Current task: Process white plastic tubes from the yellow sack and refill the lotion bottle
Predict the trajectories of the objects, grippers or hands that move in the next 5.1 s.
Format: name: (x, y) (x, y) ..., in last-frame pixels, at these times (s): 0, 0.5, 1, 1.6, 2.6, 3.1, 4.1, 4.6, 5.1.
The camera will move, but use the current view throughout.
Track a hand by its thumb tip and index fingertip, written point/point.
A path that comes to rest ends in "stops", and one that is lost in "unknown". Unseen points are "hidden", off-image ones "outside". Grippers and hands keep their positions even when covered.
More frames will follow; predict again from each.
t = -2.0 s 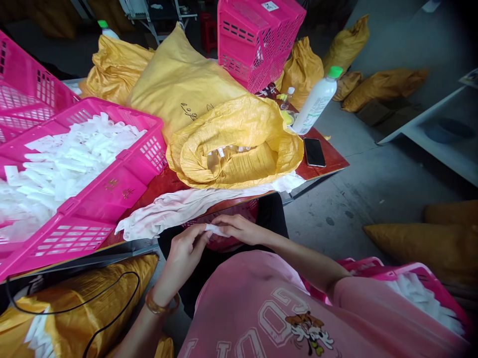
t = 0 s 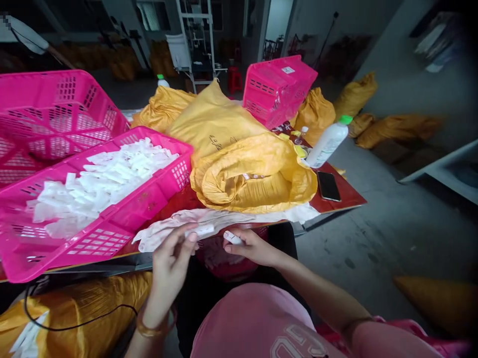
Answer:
white plastic tube: (232, 238) (228, 245) (231, 243) (232, 251) hidden hidden hidden hidden hidden
translucent white tube sleeve: (202, 231) (223, 242) (225, 241) (228, 249) hidden hidden hidden hidden hidden
white plastic tube: hidden hidden hidden hidden hidden (249, 180) (233, 249) (227, 248) (222, 248)
left hand: (192, 237)/(193, 227) (215, 245)/(216, 235) (220, 242)/(222, 251) (224, 249)/(225, 259) (116, 217)/(118, 208) (124, 190)/(117, 194) (224, 247)/(226, 249) unknown
right hand: (225, 248)/(226, 247) (226, 259)/(226, 260) (231, 250)/(227, 249) (233, 262)/(229, 265) (245, 197)/(243, 199) (252, 185)/(250, 180) (228, 255)/(226, 255) unknown

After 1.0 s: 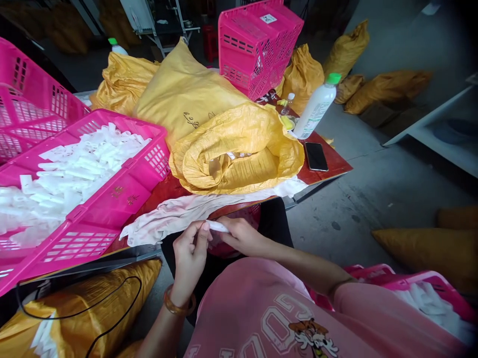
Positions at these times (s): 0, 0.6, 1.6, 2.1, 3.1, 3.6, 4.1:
white plastic tube: hidden hidden hidden (235, 160) (221, 232) (215, 233) (209, 234)
left hand: (206, 228)/(210, 237) (211, 235)/(213, 244) (77, 220)/(81, 209) (94, 187)/(87, 193) (210, 232)/(214, 233) unknown
right hand: (220, 234)/(216, 233) (222, 245)/(218, 249) (231, 178)/(229, 181) (238, 165)/(236, 160) (216, 239)/(216, 239) unknown

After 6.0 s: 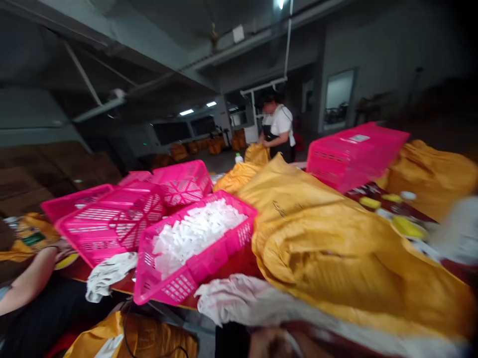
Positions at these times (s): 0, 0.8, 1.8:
left hand: (285, 327)/(290, 335) outside outside
right hand: (278, 334)/(272, 319) outside outside

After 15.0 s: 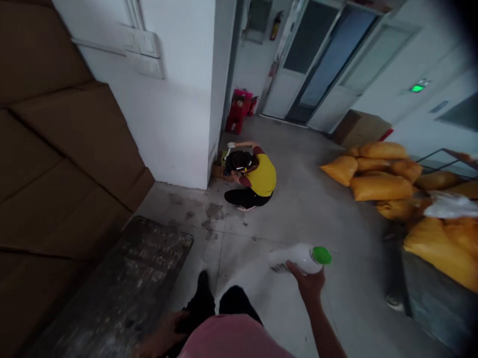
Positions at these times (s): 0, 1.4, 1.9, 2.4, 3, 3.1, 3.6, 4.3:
white plastic lotion bottle: (297, 259) hidden (207, 191) (210, 198) (212, 199) (213, 199) (217, 198) (217, 194)
green bottle cap: (321, 256) hidden (209, 191) (211, 197) (214, 191) (214, 192) (220, 191) (218, 186)

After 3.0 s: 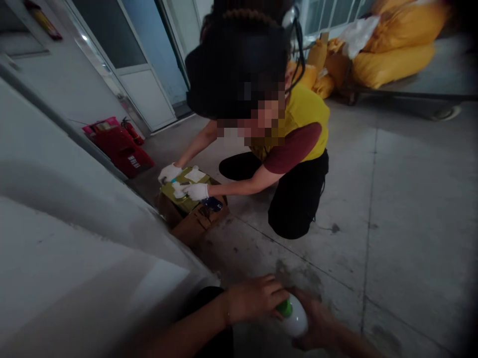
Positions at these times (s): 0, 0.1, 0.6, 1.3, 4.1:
white plastic lotion bottle: (294, 317) (293, 316) (292, 291) (283, 286) (239, 206)
green bottle cap: (285, 307) (286, 308) (284, 274) (272, 273) hidden
left hand: (289, 331)/(287, 301) (289, 324)/(285, 296) (298, 285)/(281, 273) (276, 282)/(272, 272) (218, 224)/(213, 224)
right hand: (301, 348)/(284, 301) (299, 339)/(284, 296) (291, 308)/(290, 277) (283, 303)/(277, 267) (239, 214)/(237, 198)

